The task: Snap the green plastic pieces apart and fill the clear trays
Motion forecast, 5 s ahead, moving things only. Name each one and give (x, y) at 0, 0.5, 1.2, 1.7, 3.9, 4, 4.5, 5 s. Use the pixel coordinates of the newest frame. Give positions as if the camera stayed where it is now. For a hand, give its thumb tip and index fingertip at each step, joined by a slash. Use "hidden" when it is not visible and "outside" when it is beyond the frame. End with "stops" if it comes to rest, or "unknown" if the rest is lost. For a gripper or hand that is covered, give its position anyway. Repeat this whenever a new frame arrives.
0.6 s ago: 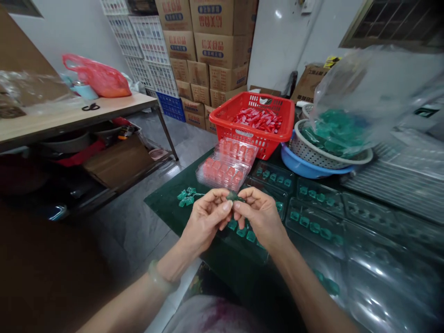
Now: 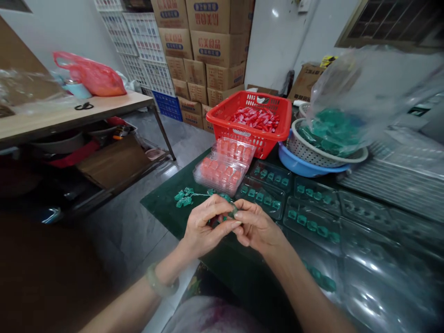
small green plastic piece: (233, 213) (236, 209) (243, 215) (272, 234) (333, 196) (335, 198) hidden hidden
left hand: (234, 222)/(236, 214) (240, 217)/(238, 217) (244, 207)/(238, 216) (219, 184)/(219, 192) unknown
right hand: (236, 214)/(235, 211) (239, 215)/(239, 208) (250, 220)/(257, 220) (278, 232)/(280, 228) (339, 198)/(334, 195) (338, 199)/(333, 198) (343, 208)/(338, 201) (293, 209)/(290, 199)

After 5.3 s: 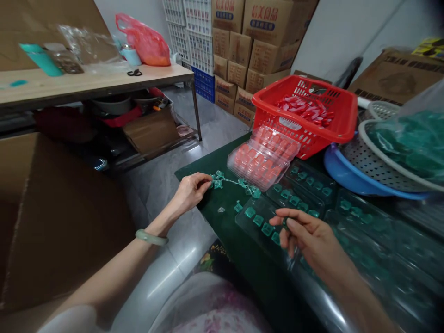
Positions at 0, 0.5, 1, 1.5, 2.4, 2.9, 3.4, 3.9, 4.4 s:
small green plastic piece: (211, 181) (215, 185) (252, 216) (262, 216) (272, 226) (276, 226) (278, 228) (287, 234) (301, 245)
left hand: (212, 183)/(214, 181) (220, 189)/(223, 183) (252, 211)/(254, 211) (261, 219)/(264, 213) (273, 230)/(274, 226) (276, 235)/(282, 229) (275, 230)/(286, 228) (292, 236)/(288, 229) (303, 246)/(300, 242)
right hand: (290, 219)/(280, 213) (261, 210)/(255, 200) (261, 210)/(257, 196) (264, 223)/(263, 218) (275, 234)/(272, 241) (281, 234)/(276, 238) (285, 234)/(280, 240) (300, 245)/(296, 231) (304, 252)/(299, 243)

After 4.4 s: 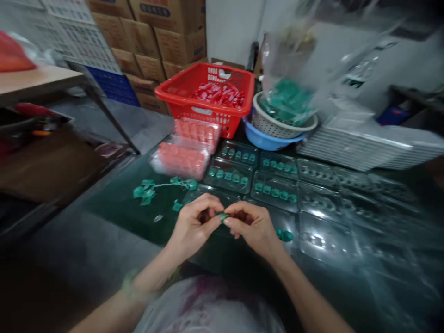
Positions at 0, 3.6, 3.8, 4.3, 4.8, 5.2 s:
green plastic sprue with pieces: (163, 185) (163, 185) (163, 185) (192, 188) (160, 192) (157, 191)
left hand: (225, 216)/(223, 214) (147, 200)/(143, 208) (145, 199)/(143, 206) (184, 192)/(192, 184) (155, 188)/(158, 187) (152, 189)/(154, 192)
right hand: (227, 221)/(224, 215) (257, 175)/(255, 165) (200, 191)/(194, 184) (206, 182)/(202, 178) (185, 193)/(181, 187) (151, 195)/(148, 181)

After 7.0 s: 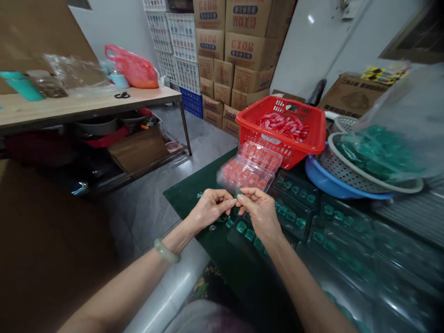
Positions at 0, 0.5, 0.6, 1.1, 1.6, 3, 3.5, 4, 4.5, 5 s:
green plastic sprue with pieces: (231, 205) (227, 210) (228, 214) (214, 202) (214, 202) (214, 202) (214, 202) (214, 202) (217, 204) (211, 205)
small green plastic piece: (239, 193) (247, 200) (246, 203) (253, 214) (271, 224) (410, 243) hidden hidden hidden hidden
left hand: (238, 201)/(236, 209) (233, 199)/(234, 201) (239, 200)/(240, 207) (253, 209)/(247, 215) (269, 215)/(262, 222) unknown
right hand: (240, 195)/(243, 190) (247, 201)/(249, 198) (243, 206)/(247, 201) (249, 219)/(253, 210) (271, 222)/(276, 221) (400, 239)/(397, 237) unknown

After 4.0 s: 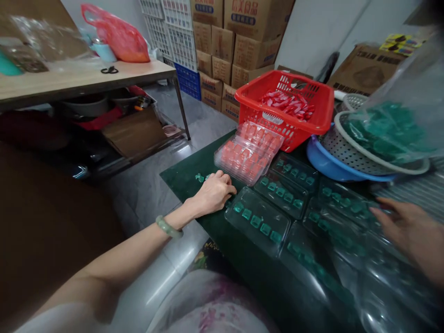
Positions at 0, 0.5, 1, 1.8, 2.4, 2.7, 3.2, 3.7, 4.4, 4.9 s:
green plastic sprue with pieces: (211, 181) (214, 186) (207, 187) (225, 194) (222, 192) (214, 184) stops
small green plastic piece: hidden hidden hidden (228, 190) (257, 190) (252, 190) (258, 187) (266, 190) (291, 204) (304, 216)
left hand: (233, 195)/(237, 197) (206, 183)/(209, 178) (203, 170)/(202, 177) (219, 187)/(225, 183) (216, 182)/(220, 183) (243, 190)/(249, 192) (257, 192)/(256, 193) (266, 191)/(263, 192) (291, 206)/(289, 210) (301, 216)/(296, 220)
right hand: (368, 212)/(376, 202) (258, 208)/(251, 202) (210, 190)/(207, 178) (229, 191)/(230, 187) (263, 188)/(262, 184) (257, 192)/(256, 185) (259, 196)/(258, 184) (268, 197)/(264, 185) (295, 208)/(290, 200) (303, 221)/(296, 212)

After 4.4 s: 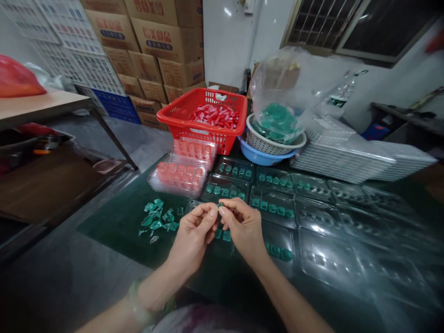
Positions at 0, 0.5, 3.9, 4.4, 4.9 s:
small green plastic piece: (219, 207) (233, 213) (311, 184) hidden hidden
left hand: (218, 210)/(220, 213) (231, 214)/(229, 219) unknown
right hand: (222, 210)/(217, 204) (232, 218)/(225, 213) (314, 185)/(309, 180) (281, 177)/(286, 181) (289, 187)/(289, 181)

